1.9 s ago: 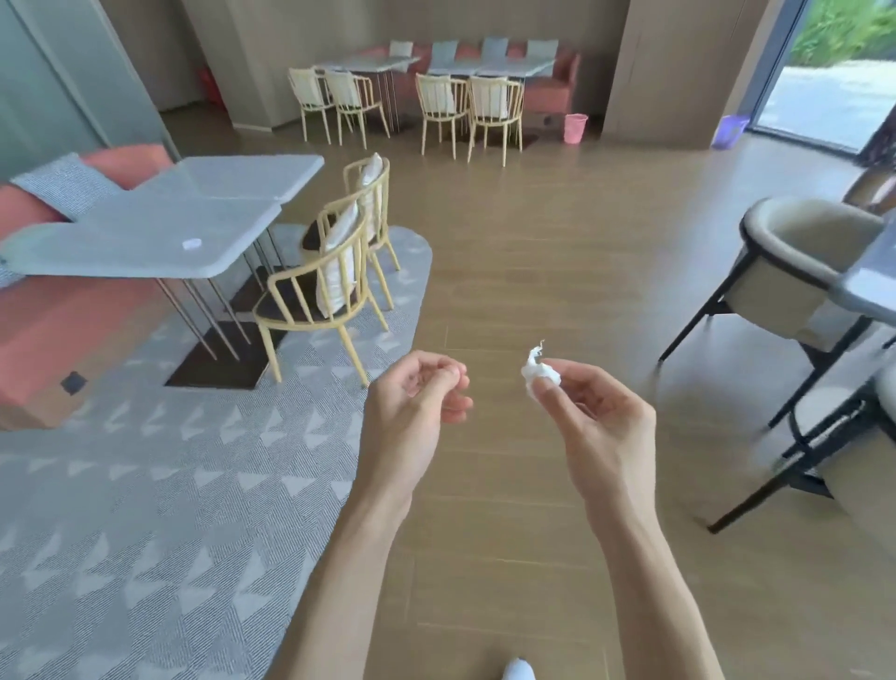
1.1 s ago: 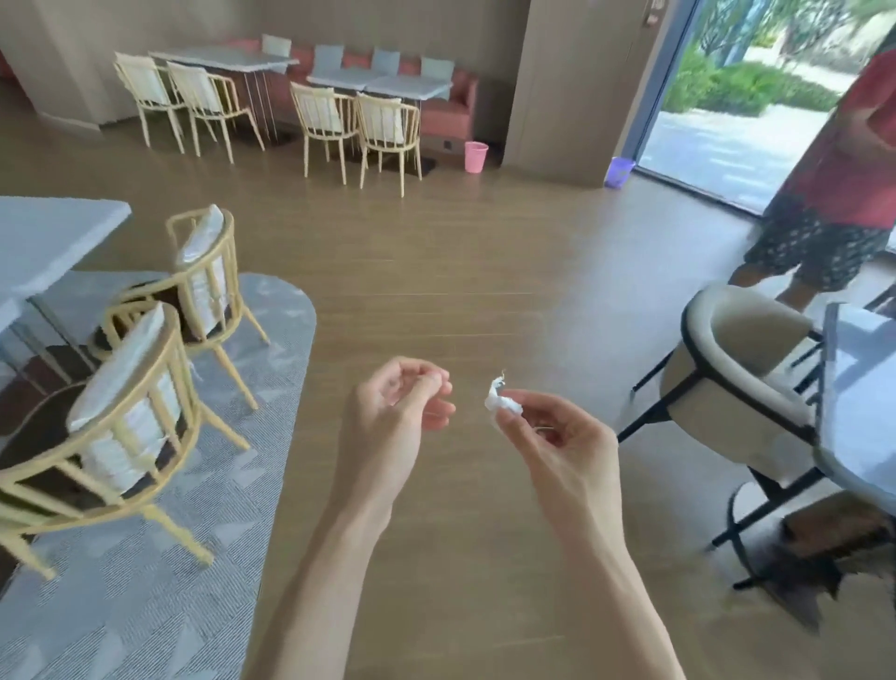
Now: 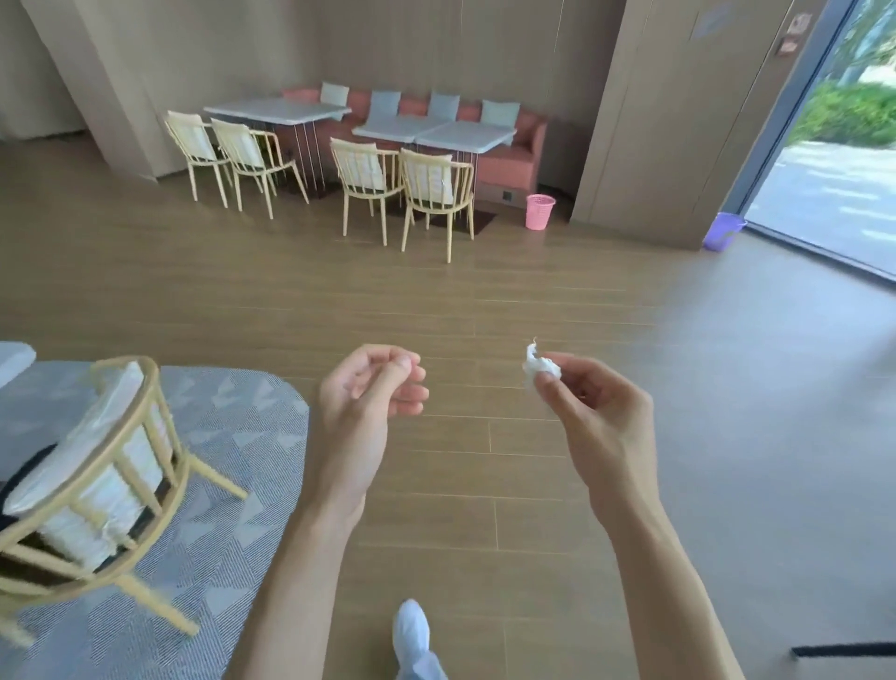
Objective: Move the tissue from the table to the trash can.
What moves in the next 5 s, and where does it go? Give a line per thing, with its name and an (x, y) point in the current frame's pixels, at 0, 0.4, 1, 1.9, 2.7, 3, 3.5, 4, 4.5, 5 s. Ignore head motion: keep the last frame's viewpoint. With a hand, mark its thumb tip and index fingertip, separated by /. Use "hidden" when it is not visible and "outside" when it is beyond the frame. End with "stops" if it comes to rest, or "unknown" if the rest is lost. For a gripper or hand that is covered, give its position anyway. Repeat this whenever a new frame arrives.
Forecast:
crumpled white tissue: (540, 365) (575, 133) (595, 105) (576, 98) (583, 95) (573, 96) (580, 92) (581, 94) (559, 135) (545, 179)
left hand: (397, 365)/(415, 369) (484, 107)/(494, 118) (558, 91)/(559, 98) (547, 87)/(551, 87) (559, 91)/(563, 90) (556, 89)/(559, 89) (564, 83)/(565, 84) (564, 91)/(566, 90) (549, 133)/(549, 133) (544, 180)/(545, 174)
right hand: (537, 367)/(535, 367) (571, 132)/(571, 133) (591, 107)/(594, 103) (575, 99)/(575, 96) (582, 95)/(581, 93) (573, 96)/(572, 94) (581, 92)/(580, 89) (582, 92)/(581, 92) (559, 135)/(558, 133) (546, 180)/(544, 180)

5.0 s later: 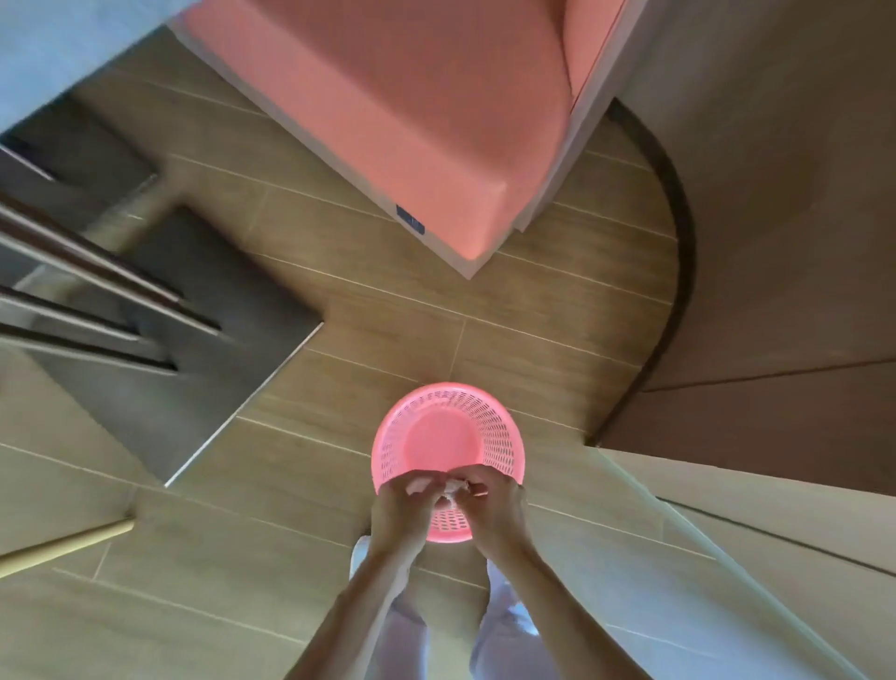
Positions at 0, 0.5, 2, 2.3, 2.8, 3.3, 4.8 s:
left hand: (441, 488)/(455, 478) (426, 464)/(440, 455) unknown
right hand: (453, 490)/(444, 481) (481, 464)/(480, 451) unknown

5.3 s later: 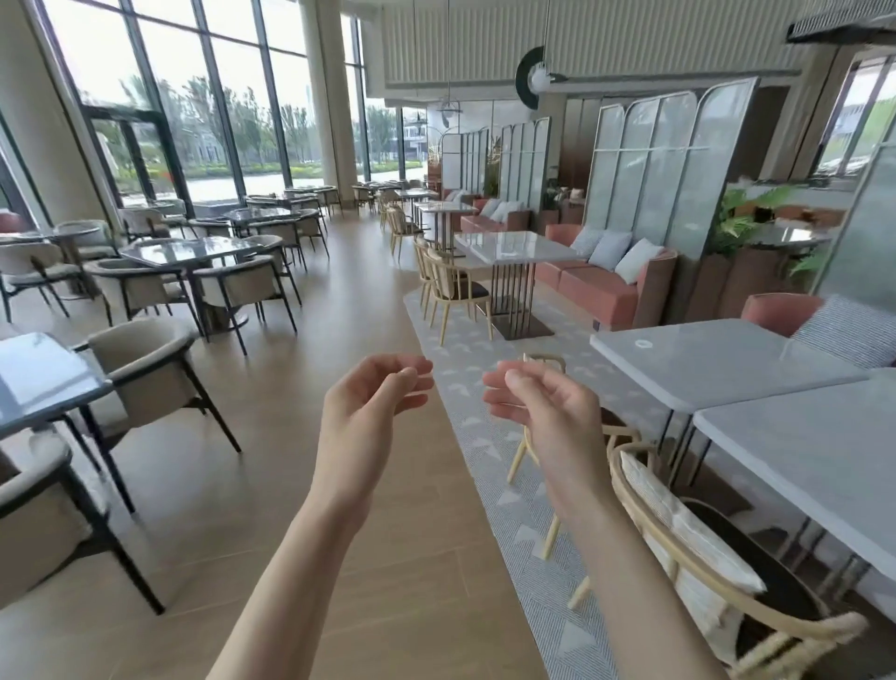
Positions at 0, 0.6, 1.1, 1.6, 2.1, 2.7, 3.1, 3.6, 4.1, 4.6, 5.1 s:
left hand: (408, 375)/(425, 372) (414, 250)/(424, 247) (408, 217)/(415, 215) (423, 203)/(429, 205) (440, 189)/(445, 192) (463, 178)/(468, 182) (481, 207)/(484, 211) (499, 227)/(500, 229) (499, 245)/(501, 248) stops
right hand: (513, 378)/(497, 371) (480, 249)/(473, 245) (451, 224)/(447, 222) (455, 211)/(455, 210) (462, 195)/(462, 194) (482, 186)/(482, 185) (504, 210)/(503, 209) (510, 230)/(511, 231) (507, 245)/(508, 246) (508, 254)/(504, 255) (496, 246)/(494, 246)

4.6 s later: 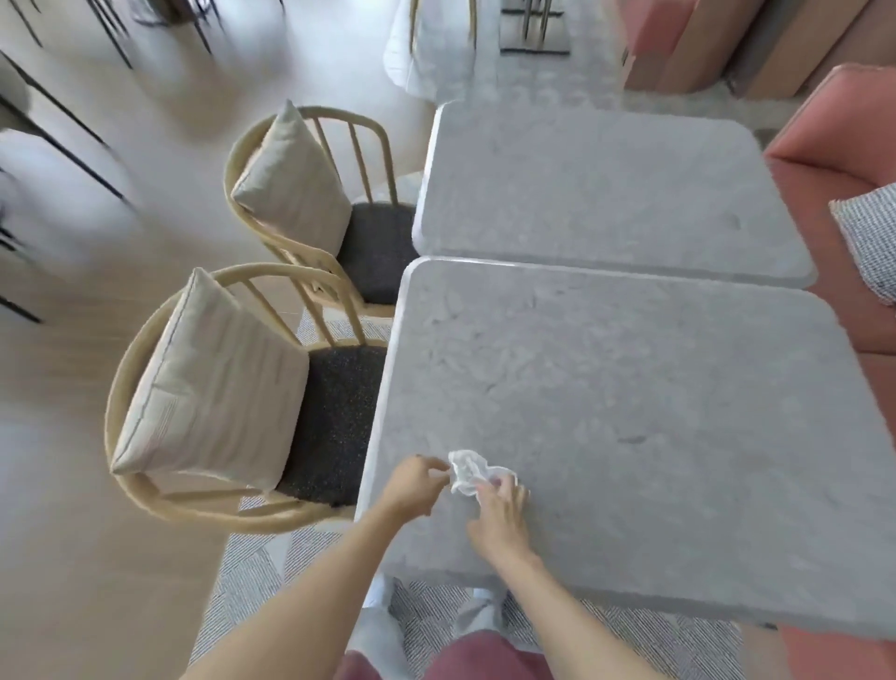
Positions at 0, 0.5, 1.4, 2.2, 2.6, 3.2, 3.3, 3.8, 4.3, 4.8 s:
crumpled white tissue: (476, 472) (427, 461) outside hidden hidden hidden hidden hidden hidden hidden
left hand: (441, 479)/(448, 472) (418, 470)/(423, 468) outside unknown
right hand: (486, 515)/(477, 476) (420, 475)/(421, 455) outside unknown

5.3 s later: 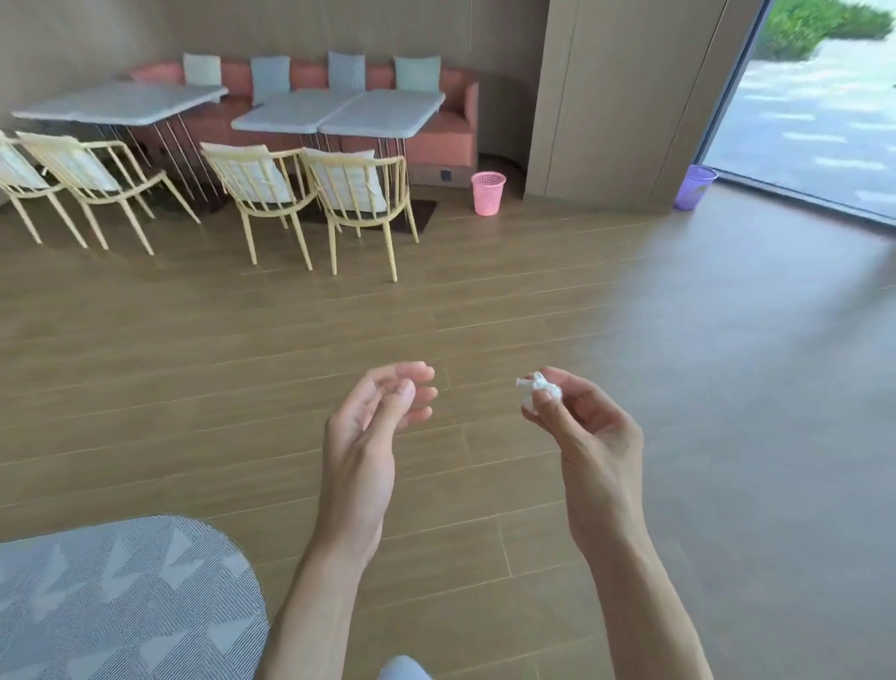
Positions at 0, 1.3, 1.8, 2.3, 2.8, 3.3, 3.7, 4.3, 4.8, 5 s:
crumpled white tissue: (538, 390) (463, 110) (474, 70) (494, 52) (498, 53) (505, 66) (499, 123) (490, 157) stops
left hand: (402, 387)/(427, 377) (429, 85)/(434, 87) (443, 53)/(448, 54) (469, 35)/(473, 34) (480, 40)/(483, 41) (487, 57)/(489, 59) (483, 113)/(486, 115) (479, 135)/(481, 136) (470, 67)/(472, 65) (468, 51)/(469, 49)
right hand: (539, 390)/(538, 376) (461, 102)/(460, 100) (473, 64)/(473, 62) (493, 46)/(493, 45) (498, 48)/(498, 46) (505, 60)/(505, 59) (499, 116)/(498, 117) (495, 139)/(493, 141) (476, 64)/(473, 65) (475, 48)/(472, 46)

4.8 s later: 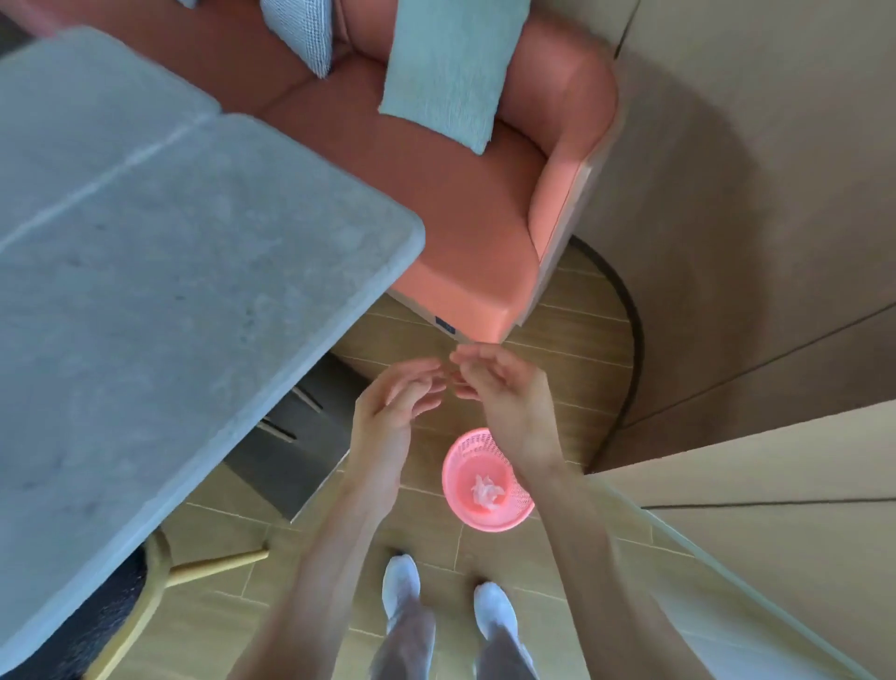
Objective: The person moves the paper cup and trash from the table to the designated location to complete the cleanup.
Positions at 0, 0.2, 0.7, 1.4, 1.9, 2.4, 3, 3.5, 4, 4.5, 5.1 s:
left hand: (422, 387)/(442, 371) (361, 427)/(382, 400) unknown
right hand: (470, 366)/(459, 355) (440, 391)/(419, 370) unknown

